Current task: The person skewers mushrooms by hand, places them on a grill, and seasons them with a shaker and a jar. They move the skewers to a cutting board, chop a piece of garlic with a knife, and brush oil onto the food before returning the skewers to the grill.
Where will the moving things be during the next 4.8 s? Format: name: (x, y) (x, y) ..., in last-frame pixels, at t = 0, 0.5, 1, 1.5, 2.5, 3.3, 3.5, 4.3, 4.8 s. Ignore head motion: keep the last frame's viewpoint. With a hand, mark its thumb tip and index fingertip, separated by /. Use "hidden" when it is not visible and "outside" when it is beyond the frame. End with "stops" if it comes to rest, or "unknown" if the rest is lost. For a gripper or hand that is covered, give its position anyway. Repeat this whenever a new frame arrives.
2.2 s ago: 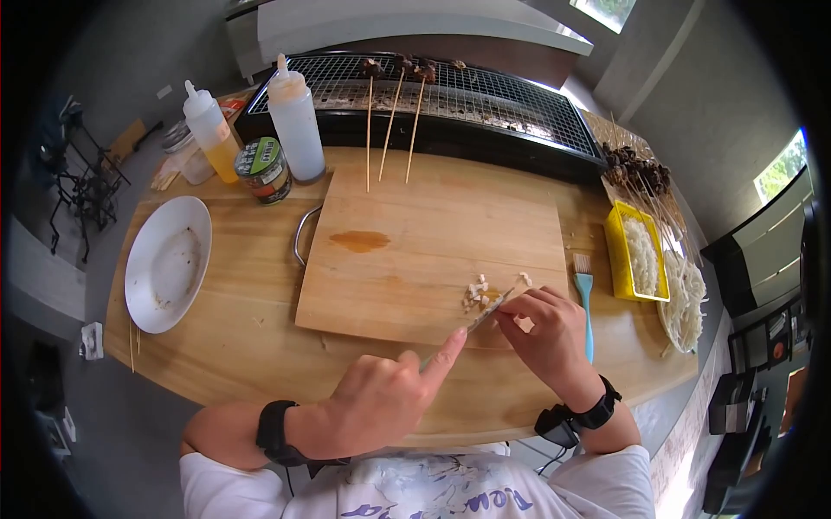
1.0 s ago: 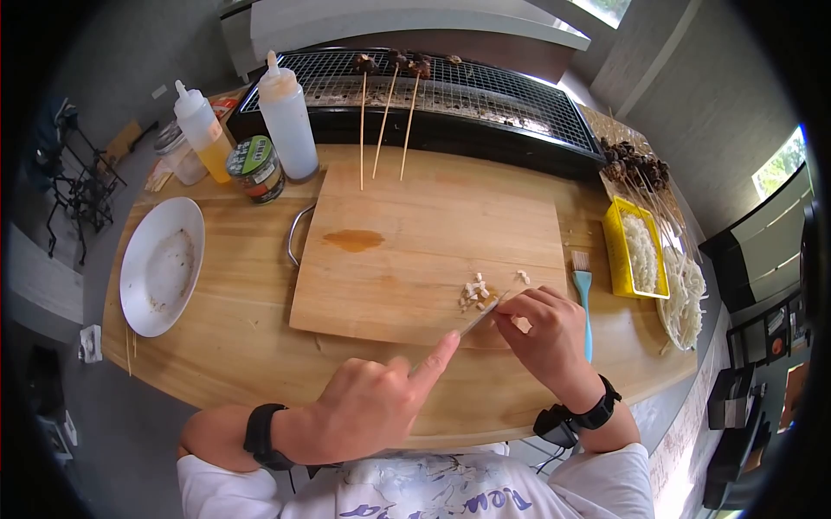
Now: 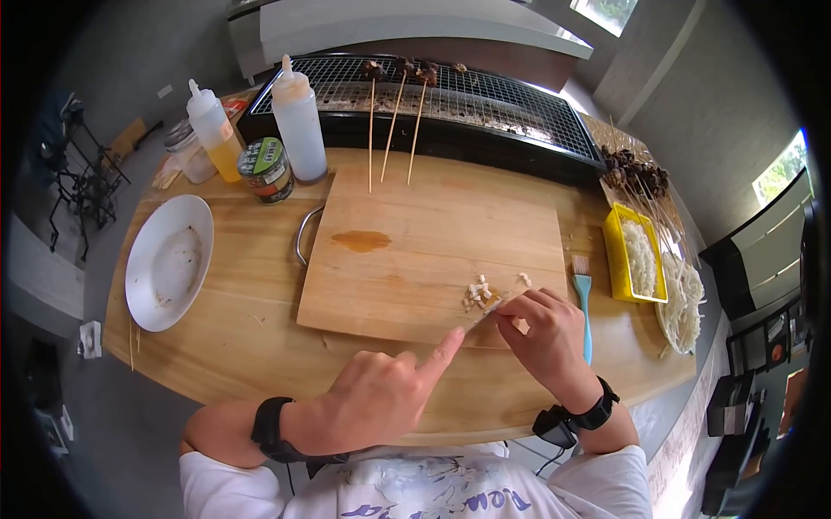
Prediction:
green-handled knife: (462, 332) (450, 327) (441, 309) (453, 322) (441, 325) (454, 345) (455, 350) (491, 328) (636, 257)
chopped garlic pieces: (479, 293) (479, 293) (479, 293) (479, 293) (479, 293) hidden hidden (509, 272) (629, 220)
left hand: (411, 388)/(454, 331) (416, 362)/(450, 309) (411, 353)/(442, 300) (418, 360)/(451, 305) (412, 366)/(435, 309) (439, 389)/(444, 328) (446, 387)/(447, 330) (482, 366)/(485, 312) (639, 277)/(632, 242)
right hand: (504, 316)/(507, 318) (511, 305)/(516, 301) (539, 283)/(542, 269) (516, 302)/(514, 287) (492, 332)/(521, 272) (479, 328)/(505, 273) (467, 330)/(497, 272) (594, 340)/(608, 324) (584, 350)/(597, 331)

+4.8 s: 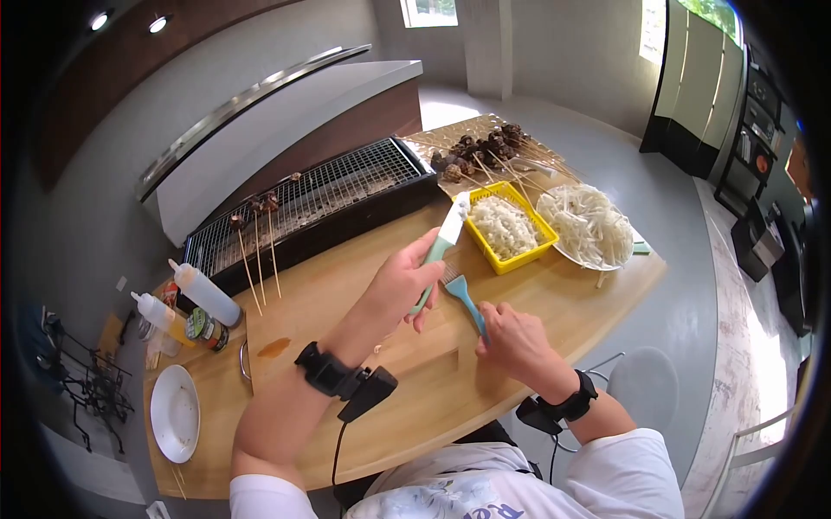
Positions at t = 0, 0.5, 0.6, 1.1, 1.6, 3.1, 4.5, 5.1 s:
green-handled knife: (443, 244) (464, 233) (466, 232) (461, 245) (337, 340) (428, 287) (356, 337) (338, 343)
blue basting brush: (466, 301) (511, 285) (527, 267) (527, 232) (462, 305) (480, 298) (469, 259) (321, 264)
left hand: (444, 261)/(444, 231) (456, 257)/(461, 210) (463, 253)/(460, 219) (456, 270)/(461, 231) (324, 386)/(331, 339) (427, 311)/(428, 276) (332, 371)/(342, 338) (252, 309)/(236, 300)
right hand: (484, 337)/(489, 314) (534, 325)/(534, 316) (546, 309)/(545, 283) (545, 267)/(542, 245) (498, 337)/(482, 312) (517, 347)/(501, 304) (500, 277)/(489, 263) (336, 264)/(326, 260)

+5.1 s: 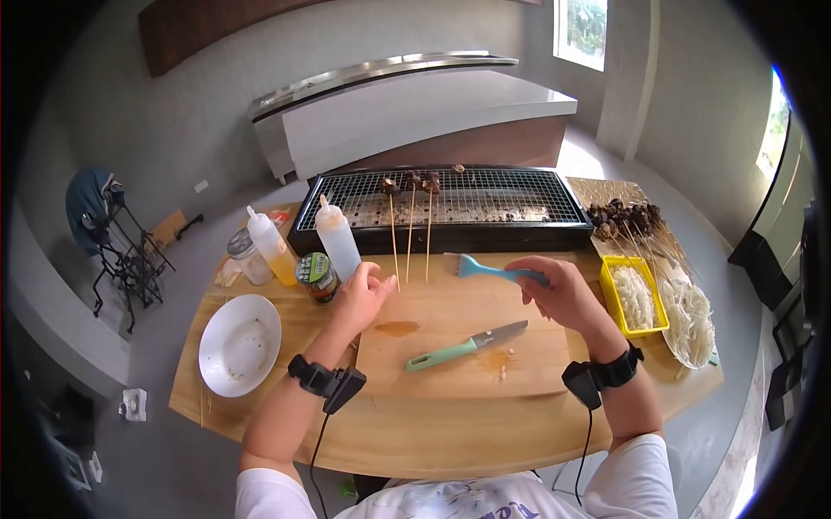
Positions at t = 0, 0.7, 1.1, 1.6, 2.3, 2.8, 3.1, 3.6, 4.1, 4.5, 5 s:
blue basting brush: (493, 271) (515, 280) (517, 285) (647, 281) (564, 319) (455, 220) (451, 186) (451, 179) (427, 177) (446, 196) (481, 196)
left hand: (394, 281)/(375, 264) (425, 241)/(431, 250) (405, 259)/(417, 268) (401, 264)/(411, 270) (400, 266)/(409, 269) (404, 265)/(413, 271) (404, 267)/(414, 270) (407, 268)/(416, 272) (407, 268)/(417, 273) (408, 267)/(416, 272) (401, 260)/(413, 256)
right hand: (523, 281)/(510, 272) (544, 293)/(532, 278) (543, 289)/(533, 284) (670, 290)/(668, 286) (602, 316)/(595, 310) (485, 208)/(481, 209) (473, 171)/(473, 177) (471, 183)/(467, 175) (446, 185)/(442, 175) (472, 217)/(466, 204) (508, 215)/(504, 202)

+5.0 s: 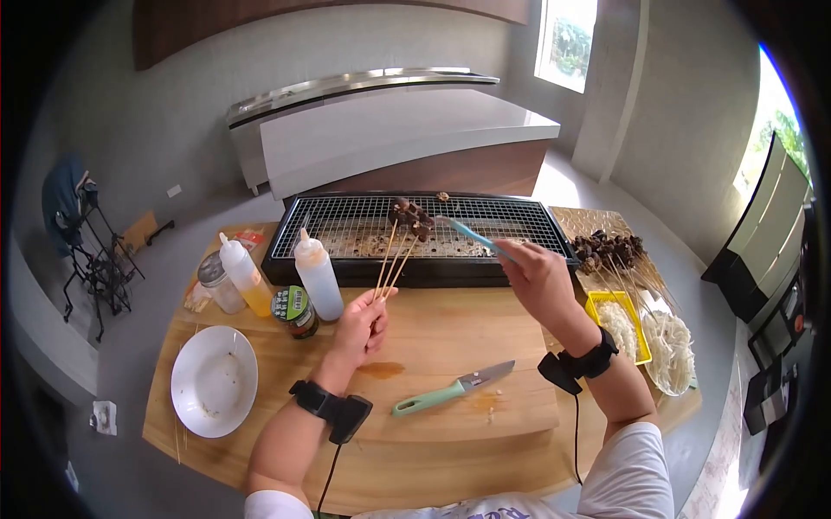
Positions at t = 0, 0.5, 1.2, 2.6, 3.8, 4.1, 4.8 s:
blue basting brush: (475, 236) (471, 213) (416, 217) (509, 353) (490, 364) stops
bunch of three mushroom skewers: (403, 245) (397, 243) (396, 248) (391, 262) stops
left hand: (386, 299)/(398, 294) (371, 306)/(378, 272) (376, 319)/(375, 276) (402, 426)/(417, 393) (417, 417)/(392, 411) (407, 407)/(387, 416) (405, 411)/(392, 417)
right hand: (504, 259)/(500, 245) (492, 234)/(489, 217) (433, 239)/(432, 226) (552, 356)/(532, 348) (521, 377)/(513, 370) stops

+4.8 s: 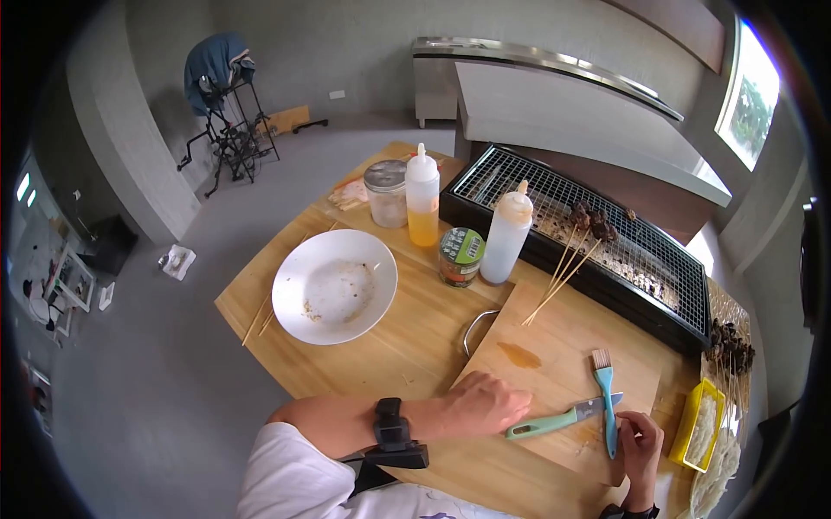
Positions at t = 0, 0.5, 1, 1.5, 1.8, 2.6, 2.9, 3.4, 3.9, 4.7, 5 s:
green-lidded seasoning jar: (460, 257) (460, 257) (460, 257) (460, 257) (460, 257) (460, 257) (460, 257) (460, 257) (460, 257) (466, 264) (461, 279)
left hand: (522, 408)/(507, 408) (528, 411)/(509, 409) (525, 369)/(503, 373) (498, 306)/(492, 308) (501, 311)/(495, 312) (508, 327)/(502, 324) (508, 330)/(502, 325) (505, 332)/(500, 326) (506, 318)/(504, 311) (476, 276)/(470, 231) (468, 291)/(469, 246)
right hand: (625, 426)/(621, 419) (627, 424)/(623, 416) (624, 428)/(622, 419) (638, 418)/(627, 423) (638, 418)/(627, 423) (644, 413)/(632, 416) (645, 413)/(632, 416) (639, 418)/(627, 423) (638, 420)/(626, 424) (639, 423)/(628, 423) (672, 415)/(661, 409)

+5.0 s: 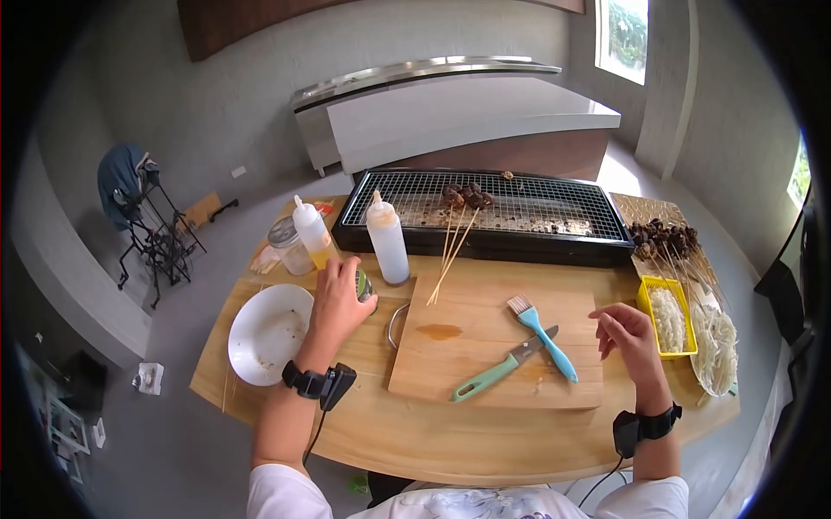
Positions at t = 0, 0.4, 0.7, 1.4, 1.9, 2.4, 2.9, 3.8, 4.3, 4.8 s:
bunch of three mushroom skewers: (456, 232) (456, 232) (456, 232) (456, 232) (456, 232) (461, 215) (467, 215) (457, 228) (431, 238) (431, 238)
green-lidded seasoning jar: (361, 288) (471, 336) (529, 205) (489, 174) (491, 170) (543, 186) (497, 181) (501, 195) (379, 314) (359, 280)
left hand: (372, 296)/(357, 260) (476, 359)/(470, 294) (429, 338)/(412, 269) (375, 374)/(360, 326) (424, 320)/(413, 289) (446, 262)/(434, 264) (456, 243)/(465, 262) (443, 278)/(419, 245) (394, 334)/(365, 259) (369, 294)/(355, 257)
right hand: (602, 318)/(591, 318) (497, 314)/(463, 303) (550, 204)/(533, 187) (478, 173)/(502, 161) (489, 157)/(493, 160) (544, 174)/(541, 180) (492, 191)/(512, 162) (529, 177)/(501, 185) (403, 283)/(369, 319) (461, 373)/(435, 351)

